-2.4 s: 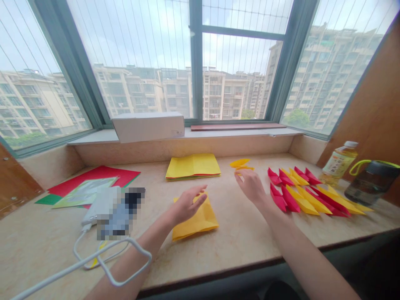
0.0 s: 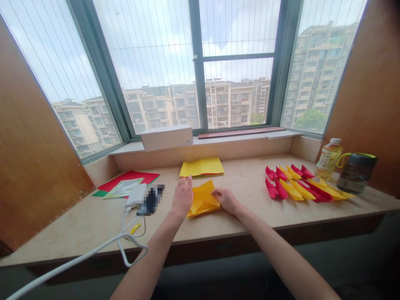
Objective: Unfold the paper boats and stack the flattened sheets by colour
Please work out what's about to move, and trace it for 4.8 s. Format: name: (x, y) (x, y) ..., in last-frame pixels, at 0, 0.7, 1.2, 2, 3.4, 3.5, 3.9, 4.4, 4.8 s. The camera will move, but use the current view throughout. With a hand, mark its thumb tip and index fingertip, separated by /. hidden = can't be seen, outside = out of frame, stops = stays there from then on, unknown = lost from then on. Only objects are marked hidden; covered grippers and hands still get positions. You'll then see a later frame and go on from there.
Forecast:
yellow paper boat: (203, 198) (201, 202) (203, 201) (201, 188) (211, 194) (212, 195) (211, 193) (213, 190) (215, 193)
stack of creased yellow sheets: (202, 211) (202, 211) (206, 209) (207, 194) (212, 197) (213, 198) (212, 196) (214, 193) (216, 198)
left hand: (192, 191)/(193, 179) (203, 204)/(207, 200) (199, 204)/(201, 198) unknown
right hand: (214, 195)/(211, 196) (208, 204)/(206, 205) (213, 196)/(211, 196) (212, 196)/(201, 189) (220, 185)/(218, 181) (220, 186)/(218, 181) (220, 185)/(220, 188) (224, 182)/(223, 183) (225, 182)/(226, 172)

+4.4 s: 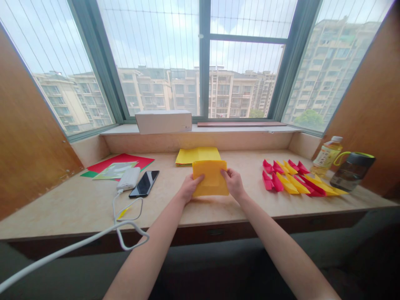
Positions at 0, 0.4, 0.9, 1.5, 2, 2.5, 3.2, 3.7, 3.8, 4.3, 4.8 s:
yellow paper boat: (210, 178) (211, 181) (212, 179) (216, 178) (209, 170) (204, 167) (202, 178) stops
stack of creased yellow sheets: (210, 182) (211, 186) (212, 183) (216, 182) (209, 173) (204, 170) (201, 177) stops
red paper boat: (272, 167) (272, 167) (272, 167) (272, 167) (272, 167) (272, 167) (272, 167) (266, 162) (264, 161) (200, 147) (198, 156)
left hand: (206, 176)/(207, 173) (209, 180)/(209, 176) (207, 177)/(210, 176) (209, 179)/(212, 180) (205, 174)/(206, 174) (201, 172)/(200, 169) (199, 175)/(197, 165) (211, 188)/(214, 180) (210, 188)/(214, 180) (206, 171)/(207, 164) (204, 168)/(205, 173)
right hand: (221, 170)/(220, 172) (223, 171)/(224, 161) (225, 169)/(227, 163) (229, 166)/(227, 166) (218, 173)/(217, 176) (216, 176)/(215, 173) (243, 165)/(242, 166) (263, 165)/(264, 165) (265, 163)/(263, 165) (209, 170)/(204, 167) (215, 172)/(210, 164)

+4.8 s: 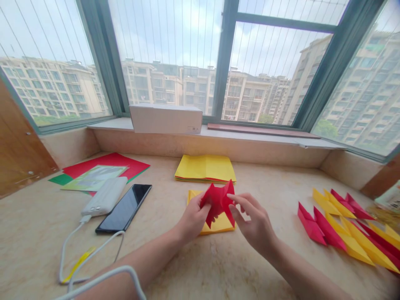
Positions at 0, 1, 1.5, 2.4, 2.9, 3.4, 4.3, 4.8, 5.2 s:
red paper boat: (218, 202) (223, 194) (231, 198) (225, 205) (214, 215) (210, 216) (219, 212) stops
yellow paper boat: (331, 203) (331, 203) (331, 203) (331, 203) (331, 203) (331, 203) (331, 203) (287, 198) (251, 195)
left hand: (217, 199)/(218, 206) (220, 200)/(219, 203) (223, 204)/(223, 205) (211, 188)/(213, 192) (197, 192)/(199, 180) (214, 207)/(217, 205) (215, 209)/(219, 201) (215, 207)/(220, 208) (215, 208)/(221, 205)
right hand: (234, 208)/(227, 195) (236, 197)/(227, 192) (242, 192)/(233, 191) (234, 199)/(225, 197) (222, 213)/(219, 199) (219, 216)/(219, 215) (226, 201)/(224, 195) unknown

